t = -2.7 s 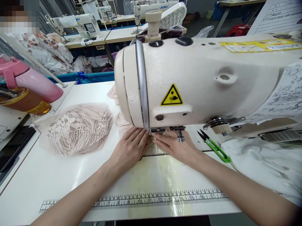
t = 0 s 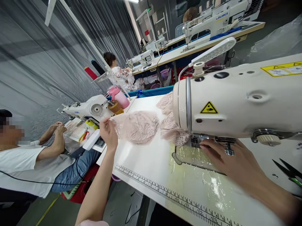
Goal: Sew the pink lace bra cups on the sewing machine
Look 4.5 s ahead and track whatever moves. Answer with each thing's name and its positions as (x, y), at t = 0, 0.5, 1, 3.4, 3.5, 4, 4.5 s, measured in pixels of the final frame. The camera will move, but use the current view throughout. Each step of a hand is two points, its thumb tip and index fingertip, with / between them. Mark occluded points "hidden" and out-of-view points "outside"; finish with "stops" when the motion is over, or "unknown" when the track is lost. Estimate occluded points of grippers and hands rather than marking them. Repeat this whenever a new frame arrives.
pink lace bra cup: (134, 127) (160, 190) (196, 183) (187, 170) (187, 169) (181, 156) (190, 154)
left hand: (111, 121)/(111, 119) (176, 144)/(177, 143) (198, 162)/(200, 155) (192, 161)/(200, 152) (191, 167)/(200, 159) (172, 180)/(177, 180) (187, 158)/(197, 164)

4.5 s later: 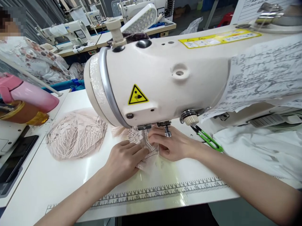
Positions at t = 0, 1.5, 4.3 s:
pink lace bra cup: (141, 146) (133, 140) (129, 135)
left hand: (138, 152)/(148, 152) (139, 154)/(148, 147) (138, 145)/(144, 139)

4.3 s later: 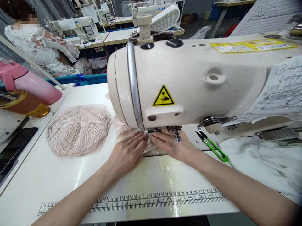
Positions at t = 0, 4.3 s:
pink lace bra cup: (134, 136) (130, 131)
left hand: (143, 147)/(149, 142) (142, 146)/(149, 134)

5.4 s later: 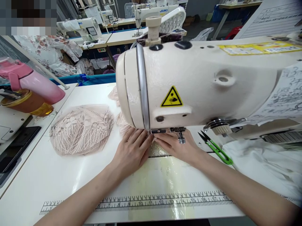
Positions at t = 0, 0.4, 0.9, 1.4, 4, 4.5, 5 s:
pink lace bra cup: (130, 129) (130, 130) (131, 130) (130, 129) (129, 108) stops
pink lace bra cup: (82, 130) (82, 130) (82, 130) (82, 130) (82, 130) (85, 129) (154, 177)
left hand: (149, 147)/(154, 136) (147, 148)/(152, 141) (146, 145)/(150, 137) (147, 146)/(151, 136) (113, 123)/(116, 110) (72, 132)/(78, 132) (162, 190)/(162, 174)

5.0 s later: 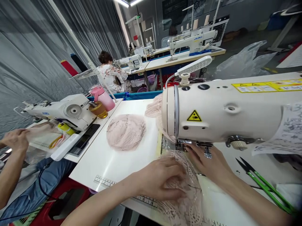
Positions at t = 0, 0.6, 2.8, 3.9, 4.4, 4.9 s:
pink lace bra cup: (178, 187) (161, 181) (163, 165) (165, 152) (170, 158) (170, 159)
left hand: (186, 198)/(187, 185) (174, 170)/(179, 164) (175, 155)/(182, 147) (160, 162)/(162, 159) (168, 150)/(171, 155) (172, 156)/(182, 152)
right hand: (191, 149)/(183, 140) (192, 161)/(181, 163) (191, 154)/(182, 152) (187, 159)/(182, 159) (191, 157)/(183, 157) unknown

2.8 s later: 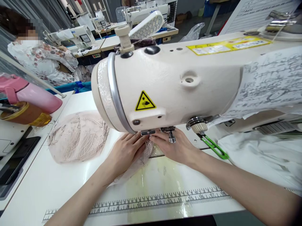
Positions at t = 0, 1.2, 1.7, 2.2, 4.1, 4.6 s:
pink lace bra cup: (134, 158) (134, 147) (140, 149) (140, 149) (141, 144) (141, 143)
left hand: (144, 145)/(150, 134) (124, 165)/(128, 158) (135, 144)/(139, 147) (140, 148)/(150, 139) (142, 148)/(149, 135) (140, 149)/(149, 140)
right hand: (159, 138)/(150, 140) (155, 145)/(151, 147) (158, 143)/(152, 144) unknown

